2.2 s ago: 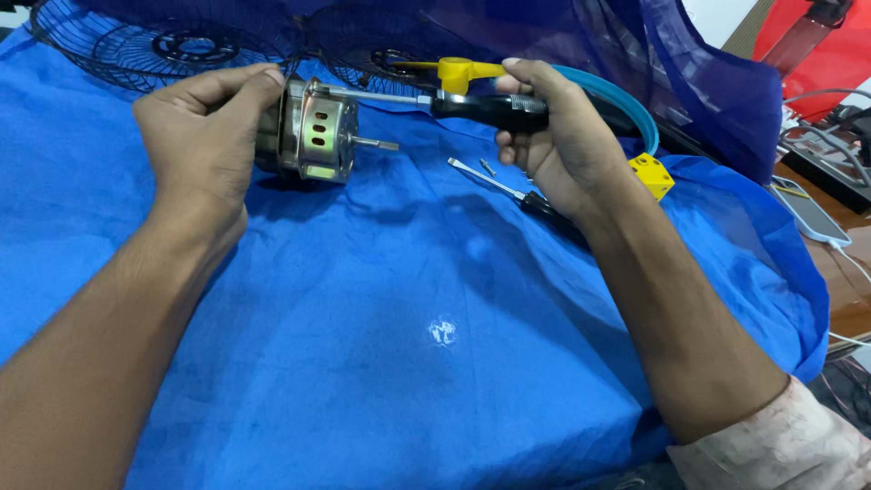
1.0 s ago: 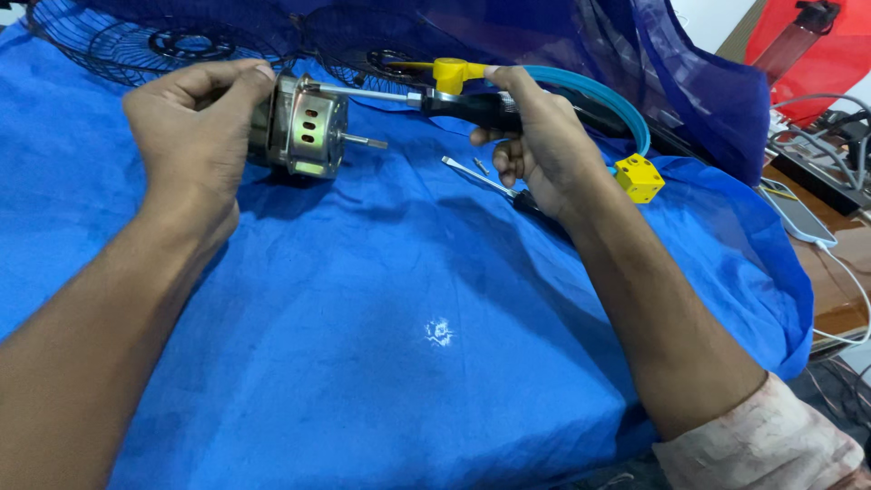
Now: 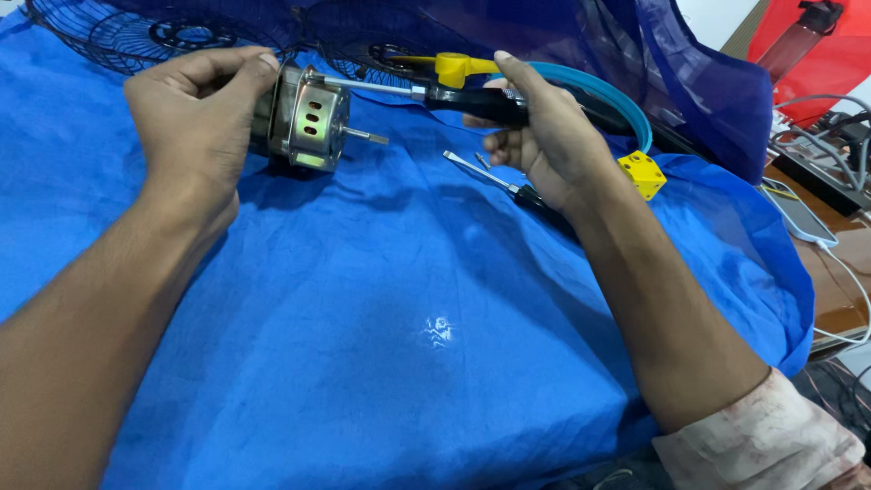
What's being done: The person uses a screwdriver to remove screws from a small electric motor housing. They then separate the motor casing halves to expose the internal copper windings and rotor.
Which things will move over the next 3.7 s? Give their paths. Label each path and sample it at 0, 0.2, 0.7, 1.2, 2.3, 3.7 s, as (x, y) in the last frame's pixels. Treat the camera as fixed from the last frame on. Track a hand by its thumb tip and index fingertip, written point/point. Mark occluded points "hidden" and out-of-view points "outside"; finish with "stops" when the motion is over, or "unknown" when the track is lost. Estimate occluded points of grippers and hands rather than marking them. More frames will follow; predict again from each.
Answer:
right hand: (498, 63)/(482, 89) (492, 81)/(489, 74) (484, 81)/(487, 74) (503, 63)/(489, 95) (499, 65)/(487, 93) (494, 65)/(488, 76)

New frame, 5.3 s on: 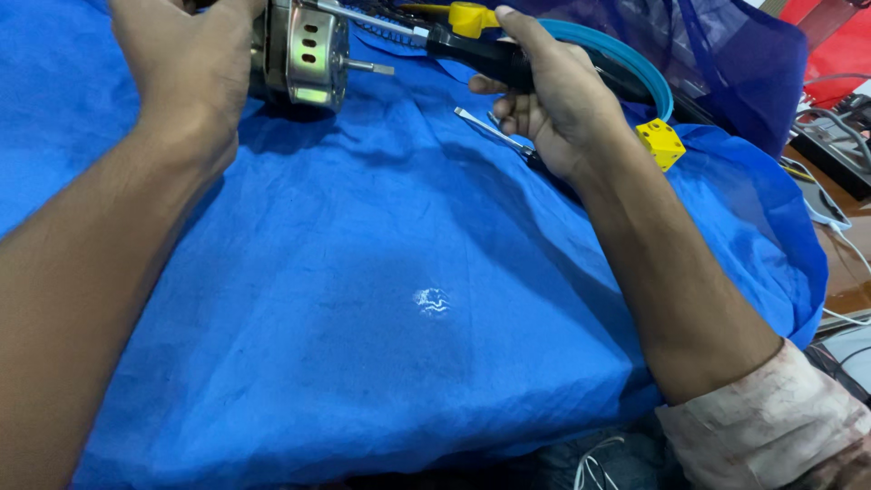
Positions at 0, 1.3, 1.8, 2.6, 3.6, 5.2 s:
right hand: (506, 22)/(490, 54) (494, 48)/(495, 28) (505, 20)/(496, 35) (503, 24)/(486, 36) (501, 27)/(489, 27) (496, 51)/(506, 18)

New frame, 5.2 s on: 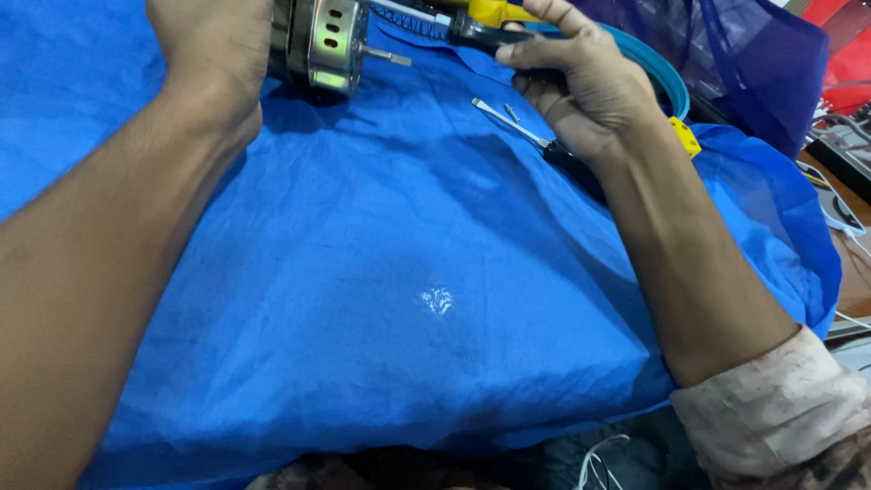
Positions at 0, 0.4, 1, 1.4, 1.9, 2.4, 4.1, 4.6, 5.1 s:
metal electric motor: (320, 41) (319, 38) (323, 39) (326, 39) (319, 50) (313, 44) (347, 68) (337, 69) (351, 66)
large black-handled screwdriver: (474, 33) (471, 35) (472, 33) (474, 27) (473, 51) (471, 71) hidden hidden hidden
right hand: (509, 51)/(521, 19) (526, 24)/(513, 37) (535, 12)/(514, 39) (526, 14)/(513, 40) (513, 55)/(518, 43) (491, 69)/(495, 76) (380, 50)/(386, 17) (366, 73)/(372, 32) (381, 72)/(385, 37)

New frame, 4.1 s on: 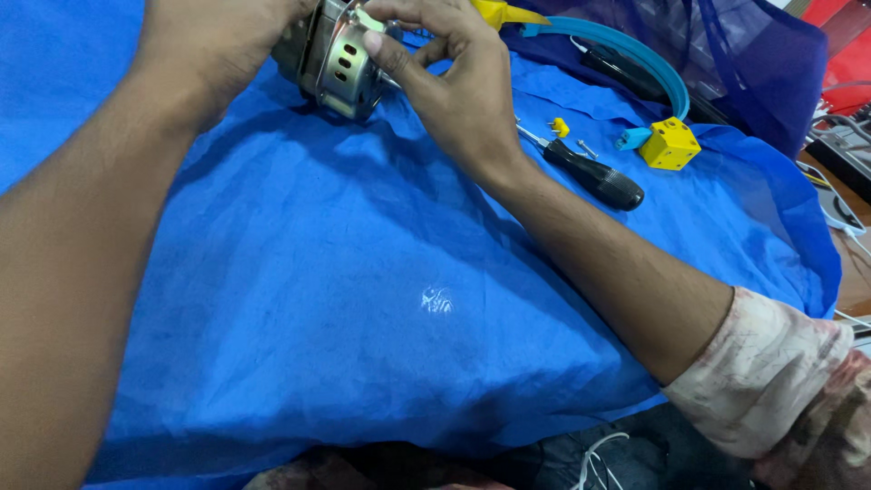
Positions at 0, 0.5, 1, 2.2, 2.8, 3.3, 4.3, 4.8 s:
metal electric motor: (335, 60) (324, 61) (339, 58) (351, 86) stops
small silver screw: hidden hidden hidden (406, 17) (409, 26) (406, 34) (413, 30) (428, 24)
right hand: (368, 42)/(374, 9) (355, 65)/(360, 23) (370, 64)/(373, 28) (431, 18)/(429, 22) (427, 27)/(428, 33) (422, 37)/(423, 42) (431, 16)/(420, 25) outside/(440, 53)

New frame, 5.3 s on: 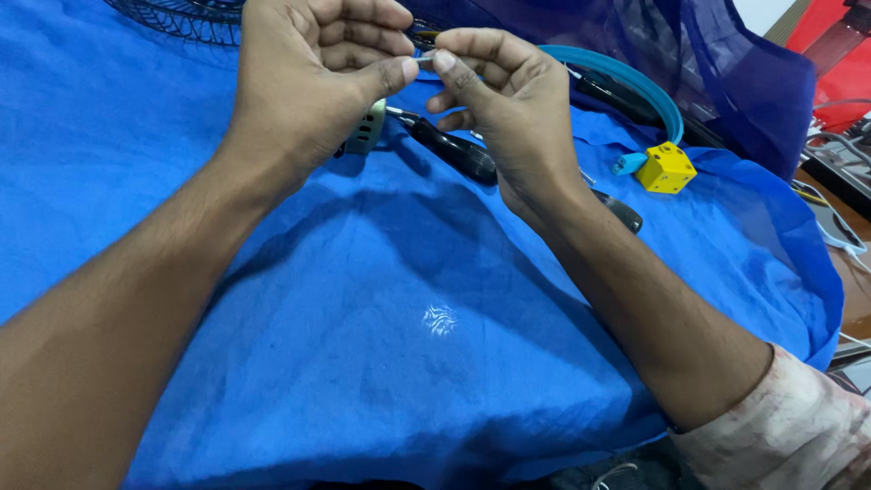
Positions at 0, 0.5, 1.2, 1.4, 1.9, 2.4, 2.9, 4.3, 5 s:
small silver screw: (425, 60) (430, 54) (436, 54) (430, 56) (439, 64) (445, 85) (427, 63) (422, 61) (414, 80)
left hand: (417, 61)/(403, 16) (431, 56)/(427, 50) (428, 52)/(418, 40) (428, 63)/(420, 46) (427, 61)/(421, 52) (433, 90)/(431, 71) (422, 64)/(421, 42) (405, 41)/(398, 25) (421, 69)/(417, 32)
right hand: (442, 60)/(439, 40) (450, 53)/(459, 28) (451, 55)/(457, 35) (452, 52)/(445, 42) (460, 50)/(437, 69) (480, 46)/(448, 124) (438, 70)/(431, 53) (442, 64)/(437, 57) (431, 78)/(425, 75)

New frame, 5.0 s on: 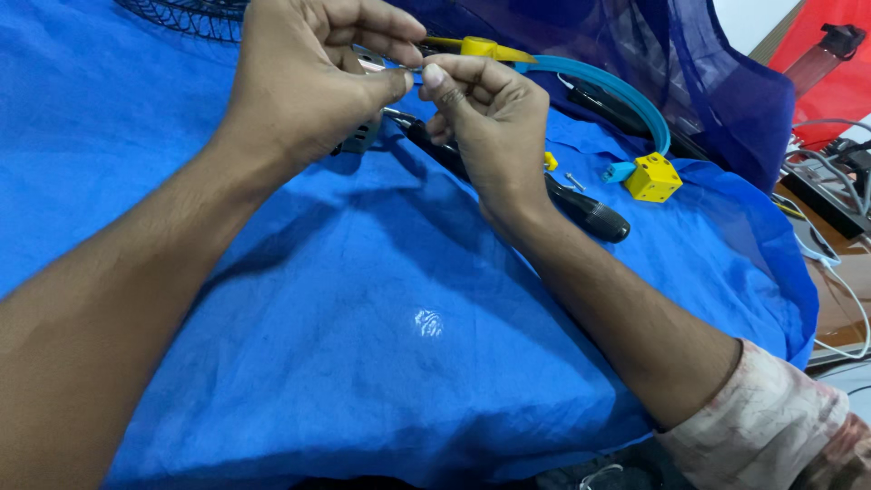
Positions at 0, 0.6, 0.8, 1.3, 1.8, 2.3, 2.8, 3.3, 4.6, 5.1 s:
small silver screw: (415, 72) (452, 67) (528, 119) (534, 117) (540, 114) (450, 81) (436, 80) (436, 74) (438, 75) (428, 75)
left hand: (423, 61)/(420, 24) (407, 56)/(401, 31) outside/(330, 11) outside/(354, 5) (434, 35)/(432, 32) (436, 86)/(432, 69) (425, 74)/(425, 39) (426, 71)/(425, 39) (420, 71)/(417, 39) (413, 83)/(413, 43)
right hand: (432, 71)/(426, 68) (471, 74)/(471, 78) (535, 115)/(543, 120) (593, 186)/(574, 173) (556, 128)/(553, 126) (457, 66)/(454, 101) (450, 93)/(444, 80) (447, 69)/(440, 89) (451, 55)/(437, 106) (443, 79)/(432, 108)

